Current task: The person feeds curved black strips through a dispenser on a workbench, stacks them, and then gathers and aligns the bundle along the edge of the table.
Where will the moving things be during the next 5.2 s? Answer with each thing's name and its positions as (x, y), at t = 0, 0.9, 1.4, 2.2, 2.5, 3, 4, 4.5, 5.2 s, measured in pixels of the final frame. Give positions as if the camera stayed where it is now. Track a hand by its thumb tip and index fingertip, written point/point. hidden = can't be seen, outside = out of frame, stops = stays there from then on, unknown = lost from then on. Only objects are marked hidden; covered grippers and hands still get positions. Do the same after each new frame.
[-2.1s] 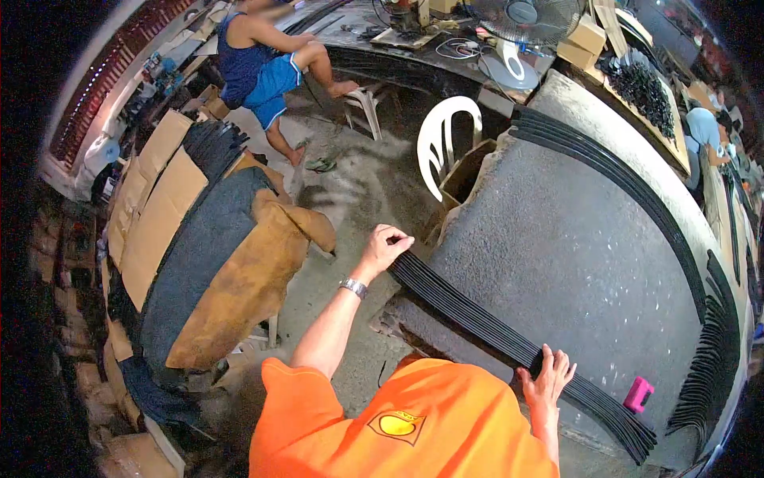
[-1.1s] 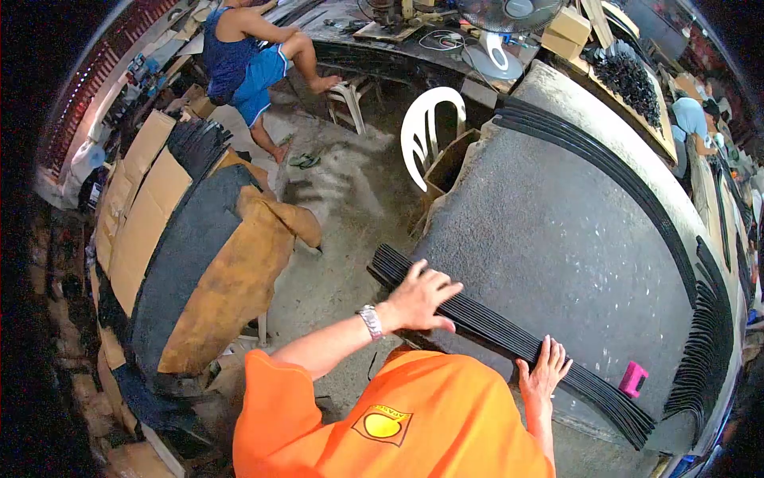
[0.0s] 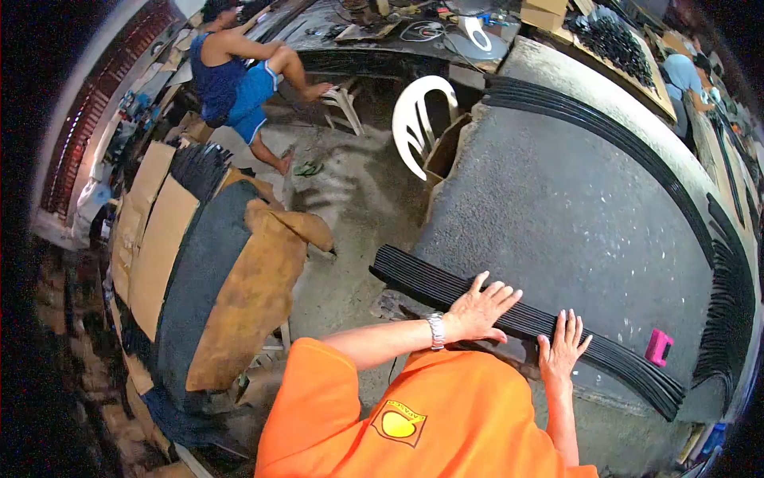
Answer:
bundle of long black strips: (525, 323) (553, 301) (564, 312) (554, 334) (543, 330) (514, 305) (548, 317) (556, 314) (554, 302)
left hand: (504, 341)/(519, 291) (562, 362)/(588, 329) (614, 378)/(626, 353) (653, 364)/(675, 334) (656, 356)/(676, 321) (623, 387)/(642, 353) (614, 348)/(617, 328) stops
right hand: (541, 336)/(564, 315) (598, 405)/(624, 393) (660, 400)/(675, 395) (662, 384)/(670, 382) (664, 384)/(673, 381) (662, 379)/(670, 371) (662, 377)/(671, 370) (660, 394)/(675, 388) (649, 400)/(662, 397)

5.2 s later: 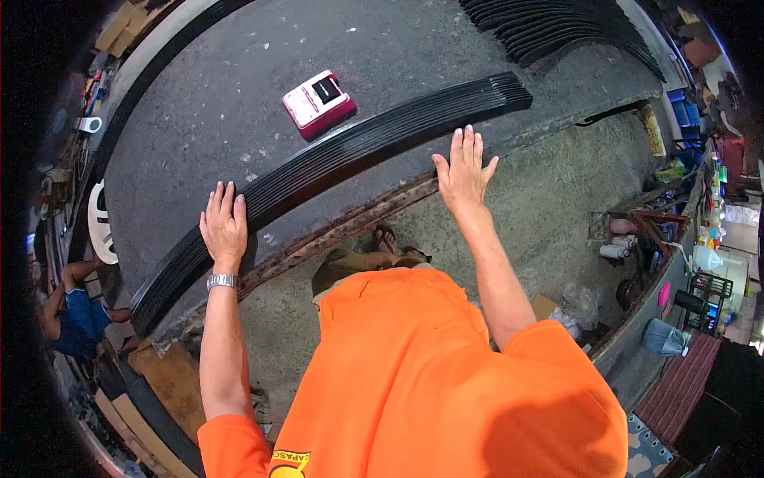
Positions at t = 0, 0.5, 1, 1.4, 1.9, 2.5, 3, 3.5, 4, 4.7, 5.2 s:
bundle of long black strips: (316, 168) (308, 183) (308, 183) (308, 183) (308, 183) (314, 199) (323, 197) (312, 208) (315, 207) (313, 204) (310, 215)
left hand: (241, 200)/(229, 184) (214, 261)/(187, 256) (214, 272)/(189, 264) (213, 272)/(189, 264) (216, 273)/(188, 264) (120, 409)/(132, 399) (124, 335)/(123, 323) (142, 293)/(141, 287) stops
right hand: (434, 157)/(460, 130) (437, 159)/(460, 131) (440, 155)/(456, 128) (440, 154)/(456, 128) (342, 214)/(327, 182) (210, 232)/(204, 204) (208, 220)/(208, 197) (209, 219)/(212, 197) (206, 221)/(208, 200) (207, 219)/(210, 198) (201, 223)/(198, 203)

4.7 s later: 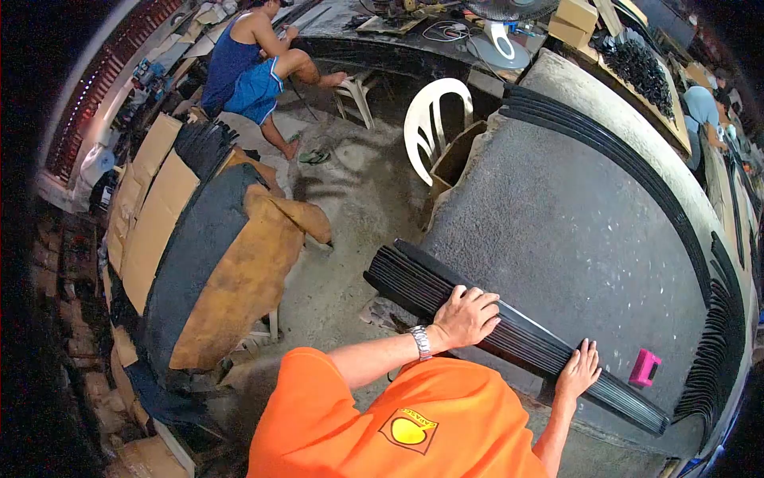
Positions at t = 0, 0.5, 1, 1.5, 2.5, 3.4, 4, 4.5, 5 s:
bundle of long black strips: (523, 338) (520, 341) (526, 329) (526, 329) (526, 329) (619, 399) (616, 398) (613, 395) (605, 391)
left hand: (497, 322)/(494, 312) (498, 321)/(499, 309) (586, 266)/(601, 257) (609, 299)/(625, 294) (569, 374)/(576, 351) (576, 357)/(580, 342) stops
right hand: (578, 353)/(587, 341) (577, 353)/(589, 340) (563, 402)/(584, 404) (563, 401)/(582, 404) (576, 424)/(596, 416) (655, 407)/(661, 401) (646, 412)/(654, 406) (634, 409)/(639, 402) (641, 414)/(652, 405)

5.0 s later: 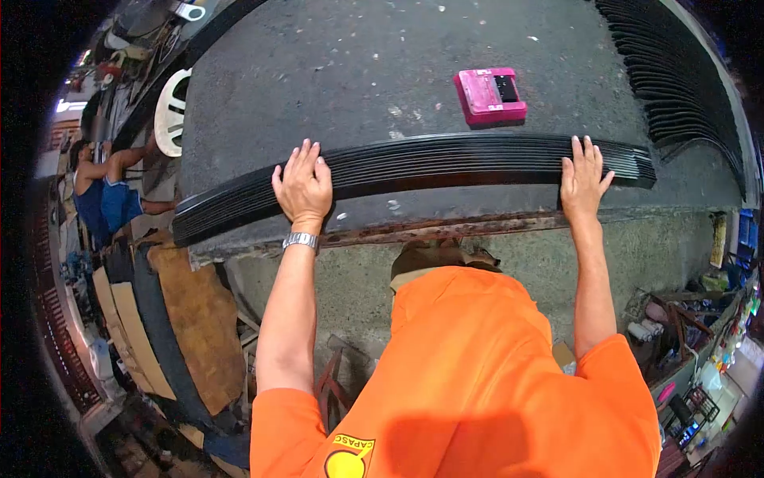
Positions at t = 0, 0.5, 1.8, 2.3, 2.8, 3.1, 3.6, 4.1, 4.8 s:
single long black strip: hidden hidden hidden hidden hidden hidden (422, 134) (436, 146) (436, 149)
left hand: (320, 161)/(316, 144) (318, 161)/(311, 150) (320, 164)/(313, 162) (312, 155)/(309, 157) (311, 144)/(308, 149) (311, 144)/(307, 148) (298, 142)/(294, 147) (301, 151)/(298, 156) (324, 157)/(320, 158)

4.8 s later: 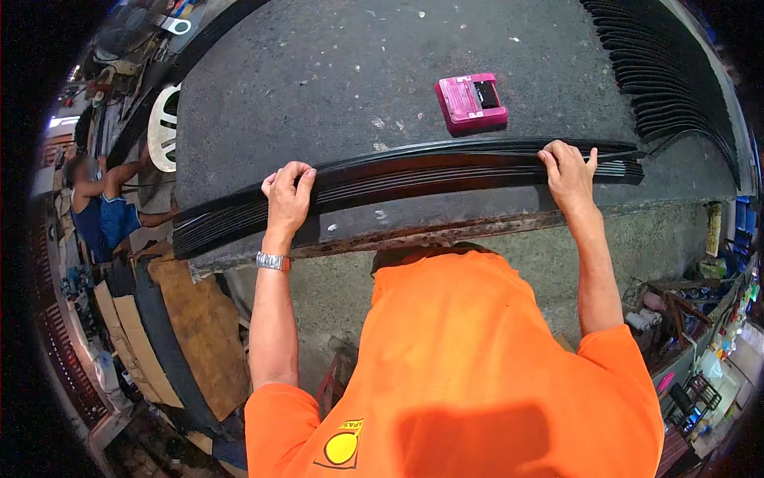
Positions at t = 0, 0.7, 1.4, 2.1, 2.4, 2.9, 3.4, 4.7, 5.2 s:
bundle of long black strips: (412, 177) (393, 176) (394, 173) (430, 158) stops
single long black strip: (418, 160) (388, 170) (393, 179) (447, 209) (447, 210) (463, 214) (460, 213) (431, 193) (467, 213)
left hand: (311, 173)/(308, 173) (326, 173)/(320, 174) (354, 187)/(345, 182) (407, 198)/(411, 192) (414, 201)/(412, 192) (416, 201)/(414, 193) (416, 202)/(412, 193) (250, 239)/(249, 249) (414, 229)/(414, 218)
right hand: (544, 152)/(548, 155) (530, 162)/(533, 158) (535, 172)/(535, 164) (539, 238)/(550, 220) (533, 238)/(543, 223) (537, 242)/(548, 226) (537, 241)/(547, 223) (700, 243)/(717, 230) unknown

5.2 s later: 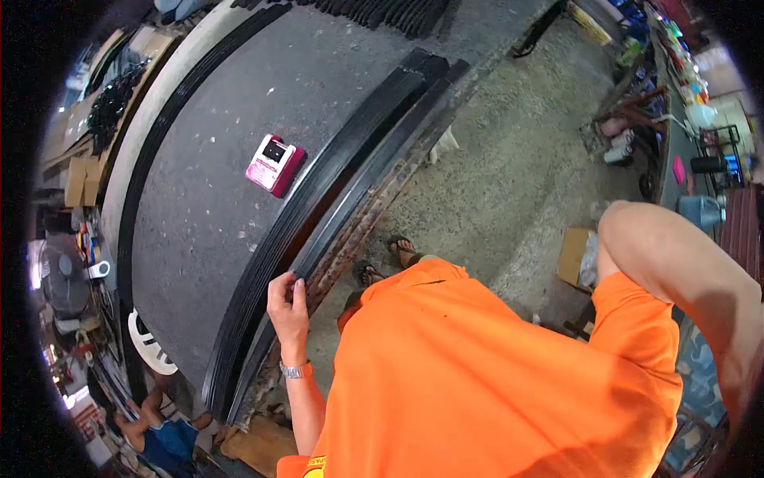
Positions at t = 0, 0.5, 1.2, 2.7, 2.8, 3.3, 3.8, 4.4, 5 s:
single long black strip: (322, 238) (331, 226) (343, 210) (331, 232) (331, 231) (332, 229) (328, 231) (323, 241) (323, 241)

